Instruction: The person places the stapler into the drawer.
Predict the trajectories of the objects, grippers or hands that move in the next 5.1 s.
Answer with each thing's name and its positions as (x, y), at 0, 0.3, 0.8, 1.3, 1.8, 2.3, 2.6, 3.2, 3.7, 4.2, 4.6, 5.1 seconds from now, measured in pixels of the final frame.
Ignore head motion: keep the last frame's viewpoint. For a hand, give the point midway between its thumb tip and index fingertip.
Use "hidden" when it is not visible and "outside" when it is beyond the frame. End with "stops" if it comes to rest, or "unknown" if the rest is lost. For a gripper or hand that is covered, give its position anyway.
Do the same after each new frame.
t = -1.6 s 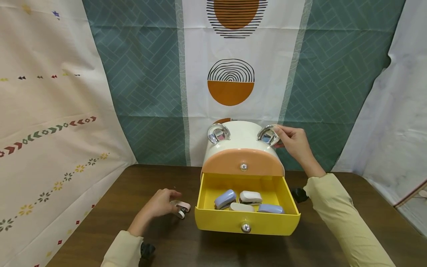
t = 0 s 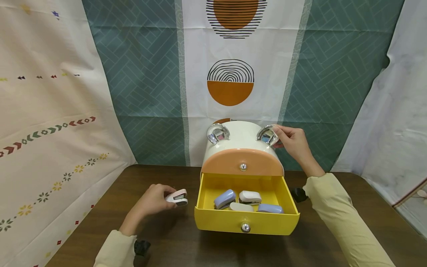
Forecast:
pink mini stapler: (177, 197) (176, 190) (181, 182) (200, 185) (216, 191) (219, 206) stops
left hand: (174, 200) (174, 193) (178, 184) (199, 188) (213, 193) (216, 197) (213, 194) (211, 194) (222, 219) (238, 236) (244, 234) (243, 233)

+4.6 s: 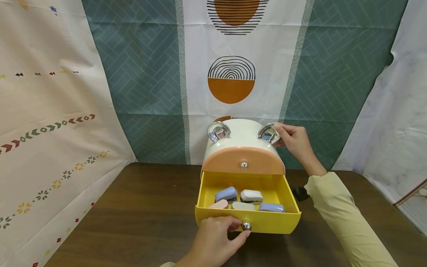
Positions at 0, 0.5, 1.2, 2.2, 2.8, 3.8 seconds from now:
yellow drawer with silver knob: (248, 206) (247, 206) (248, 204) (244, 189) (243, 184) (243, 182)
left hand: (246, 232) (245, 231) (244, 228) (241, 202) (239, 192) (239, 189)

